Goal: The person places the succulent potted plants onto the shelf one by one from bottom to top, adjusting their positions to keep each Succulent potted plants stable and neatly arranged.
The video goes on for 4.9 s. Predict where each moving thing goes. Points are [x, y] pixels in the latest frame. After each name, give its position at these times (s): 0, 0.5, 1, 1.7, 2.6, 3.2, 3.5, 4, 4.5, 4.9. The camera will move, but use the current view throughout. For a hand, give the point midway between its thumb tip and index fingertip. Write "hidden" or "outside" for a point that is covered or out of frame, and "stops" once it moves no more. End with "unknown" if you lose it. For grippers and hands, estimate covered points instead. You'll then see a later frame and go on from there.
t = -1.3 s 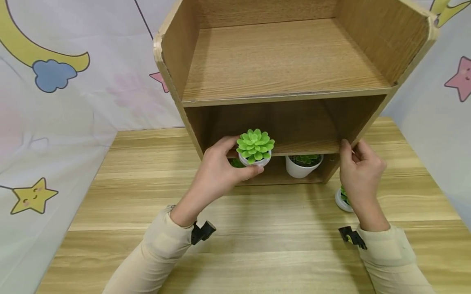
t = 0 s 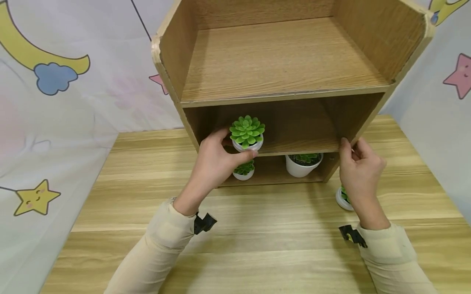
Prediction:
green succulent in round white pot: [247, 135] [244, 130] [243, 127] [243, 125] stops
left hand: [245, 144] [243, 139] [241, 134] [239, 132] [239, 131] [239, 131] [240, 131] [240, 131] [240, 130] [239, 127]

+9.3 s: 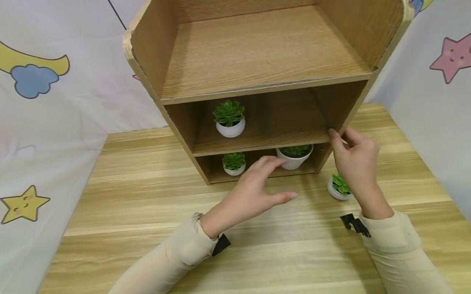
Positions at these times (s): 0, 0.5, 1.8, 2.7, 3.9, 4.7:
left hand: [287, 177] [306, 182] [330, 184] [334, 184] stops

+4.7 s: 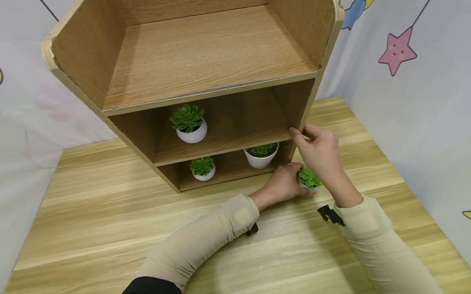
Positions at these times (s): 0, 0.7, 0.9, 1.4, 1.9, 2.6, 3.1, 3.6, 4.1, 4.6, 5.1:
green succulent in ridged white pot: [310, 177] [308, 178] [308, 178] [305, 180] [299, 182] [288, 184] [284, 186] [275, 187] [267, 185] [259, 183] [253, 181]
left hand: [305, 181] [304, 179] [303, 182] [299, 184] [291, 182] [283, 186] [277, 186] [270, 188] [260, 187] [253, 185] [247, 183]

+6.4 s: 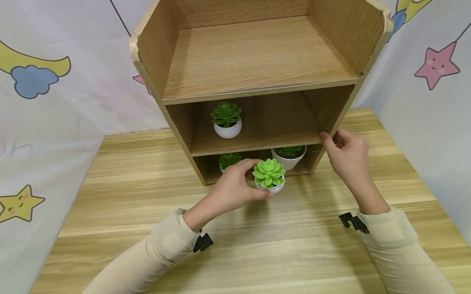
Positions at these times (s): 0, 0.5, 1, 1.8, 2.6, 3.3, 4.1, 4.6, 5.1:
green succulent in ridged white pot: [269, 176] [267, 174] [261, 169] [248, 160] [238, 152] [232, 138] [224, 120] [220, 109] [216, 101]
left hand: [264, 178] [263, 178] [258, 174] [244, 164] [235, 157] [230, 146] [225, 128] [221, 119] [218, 113]

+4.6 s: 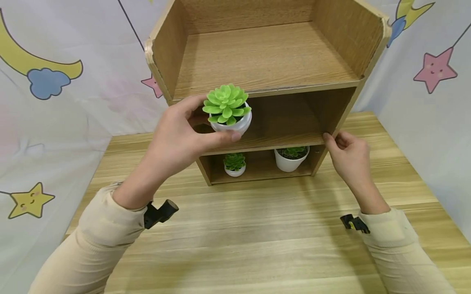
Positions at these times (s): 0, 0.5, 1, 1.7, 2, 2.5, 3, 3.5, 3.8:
green succulent in ridged white pot: [228, 109] [225, 101] [221, 93] [219, 84] [218, 81] [216, 75] [215, 68] [216, 64] [216, 62]
left hand: [229, 119] [226, 113] [222, 105] [220, 96] [220, 93] [218, 88] [218, 82] [220, 79] [221, 77]

